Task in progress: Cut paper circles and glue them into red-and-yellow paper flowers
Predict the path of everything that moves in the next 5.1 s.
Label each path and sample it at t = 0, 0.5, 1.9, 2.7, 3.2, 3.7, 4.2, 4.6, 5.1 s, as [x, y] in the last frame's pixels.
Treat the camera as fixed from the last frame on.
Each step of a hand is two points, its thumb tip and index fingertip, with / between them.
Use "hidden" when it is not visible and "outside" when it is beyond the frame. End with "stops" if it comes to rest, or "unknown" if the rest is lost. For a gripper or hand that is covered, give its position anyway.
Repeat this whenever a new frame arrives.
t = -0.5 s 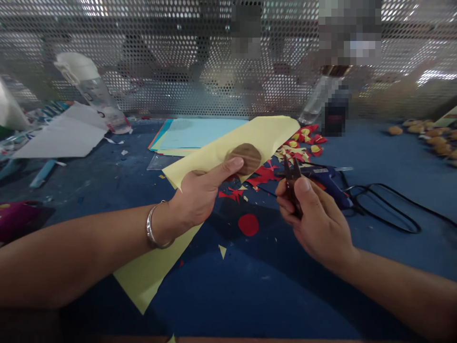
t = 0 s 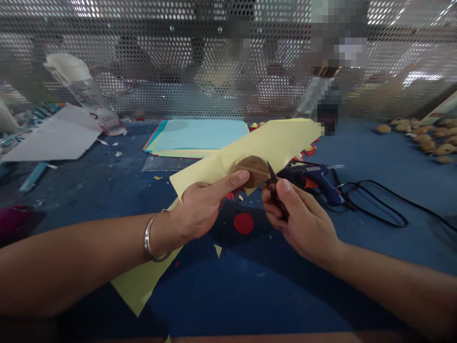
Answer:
large yellow paper sheet: [246, 150] [240, 148] [241, 160] [224, 146] [240, 155] [246, 154] [245, 155] stops
large wooden disc: [251, 171] [245, 167] [248, 179] [236, 162] [249, 174] [251, 175] stops
left hand: [248, 173]/[245, 175] [245, 170]/[242, 172] [251, 179]/[241, 188] [246, 161]/[238, 167] [251, 170]/[248, 177] [252, 172]/[247, 179] [255, 170]/[249, 177] [250, 173]/[246, 181] [257, 175]/[257, 175]
right hand: [281, 178]/[264, 204] [273, 183]/[273, 204] [254, 194]/[267, 182] [268, 184]/[264, 194] [272, 181]/[272, 200] stops

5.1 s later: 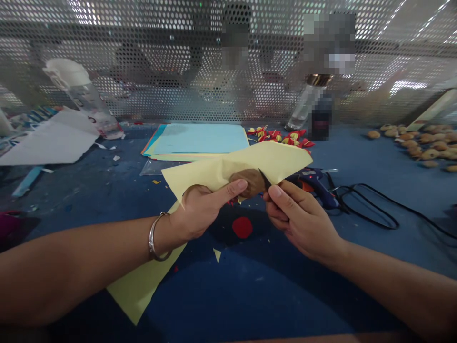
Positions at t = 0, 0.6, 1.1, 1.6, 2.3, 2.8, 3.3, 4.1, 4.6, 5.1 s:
large yellow paper sheet: [241, 162] [221, 155] [230, 157] [224, 154] hidden hidden [260, 163] [258, 165] [257, 165] [261, 165]
large wooden disc: [247, 183] [242, 183] [235, 176] [237, 179] hidden hidden [244, 190] [246, 193] [248, 195] [249, 197]
left hand: [254, 179]/[255, 179] [250, 179]/[251, 176] [240, 171]/[240, 168] [245, 177]/[243, 173] unknown
right hand: [270, 186]/[266, 203] [266, 188]/[264, 206] [268, 189]/[263, 207] [266, 188]/[263, 206] [269, 186]/[266, 207] [268, 188]/[270, 207] [266, 191]/[272, 210] [265, 196]/[273, 210] [264, 195]/[267, 211] [266, 196]/[265, 210]

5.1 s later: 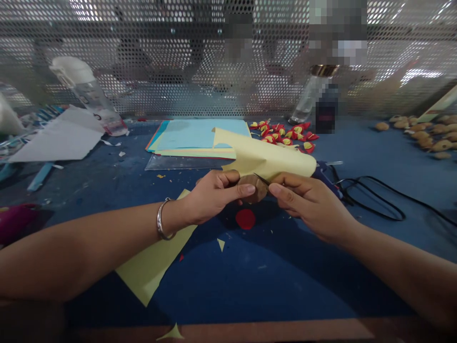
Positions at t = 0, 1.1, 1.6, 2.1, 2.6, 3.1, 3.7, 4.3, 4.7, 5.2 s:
large yellow paper sheet: [264, 157] [293, 132] [285, 109] [299, 117] [260, 161] stops
large wooden disc: [252, 188] [248, 188] [246, 188] [248, 189] [247, 191] [250, 198] [251, 193] [248, 191] stops
small dark thread snips: [268, 184] [270, 186] [267, 186] [268, 187] [267, 187] [262, 187] [274, 187] [268, 191] stops
left hand: [262, 189]/[246, 199] [261, 191]/[250, 198] [259, 192]/[250, 201] [261, 196]/[255, 201] [260, 197]/[254, 200] [260, 210]/[246, 215] [261, 195]/[257, 207] [255, 194]/[263, 200] [255, 197]/[260, 205] [254, 195]/[261, 203]
right hand: [268, 186]/[268, 201] [270, 187]/[274, 201] [268, 187]/[272, 201] [268, 187]/[275, 203] [268, 187]/[274, 203] [257, 192]/[262, 196] [259, 191]/[272, 199] [266, 186]/[267, 205] [266, 191]/[268, 208] [266, 190]/[273, 210]

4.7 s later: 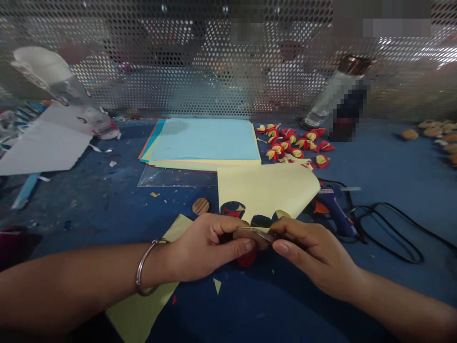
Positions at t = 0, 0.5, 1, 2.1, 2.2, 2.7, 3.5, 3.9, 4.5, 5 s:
large wooden disc: [251, 238] [249, 237] [245, 226] [239, 216] [241, 220] [250, 235] [240, 219] [230, 205] [239, 222] [244, 225]
small dark thread snips: [271, 237] [273, 236] [277, 227] [287, 240] [283, 233] [273, 237] [282, 230] [274, 228] stops
left hand: [258, 247]/[264, 257] [257, 245]/[264, 252] [257, 234]/[255, 238] [246, 215]/[234, 215] [248, 220]/[236, 218] [256, 242]/[249, 239] [249, 216]/[239, 210] [238, 199]/[225, 190] [248, 218]/[243, 209] [252, 220]/[240, 217]
right hand: [271, 241]/[271, 251] [272, 238]/[277, 253] [278, 229]/[280, 245] [286, 245]/[277, 246] [282, 241]/[275, 243] [273, 242]/[278, 253] [279, 234]/[275, 238] [270, 233]/[271, 242] stops

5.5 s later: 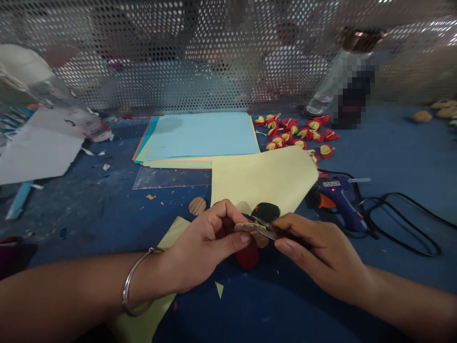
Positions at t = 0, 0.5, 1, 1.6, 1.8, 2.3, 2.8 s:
large wooden disc: [251, 234] [254, 238] [221, 202] [242, 265] [240, 262] stops
small dark thread snips: [274, 232] [273, 232] [278, 223] [277, 239] stops
yellow paper circle: [251, 226] [254, 227] [243, 235] [232, 244] [228, 247] stops
left hand: [259, 234]/[240, 229] [260, 234]/[239, 232] [224, 193]/[217, 188] [252, 264]/[264, 264] [235, 220]/[248, 219] [226, 199]/[220, 161] [217, 198]/[225, 183]
right hand: [274, 239]/[279, 248] [274, 235]/[278, 249] [275, 228]/[275, 233] [279, 247]/[283, 242] [280, 249]/[282, 243] [281, 250]/[285, 250] [287, 242]/[291, 248]

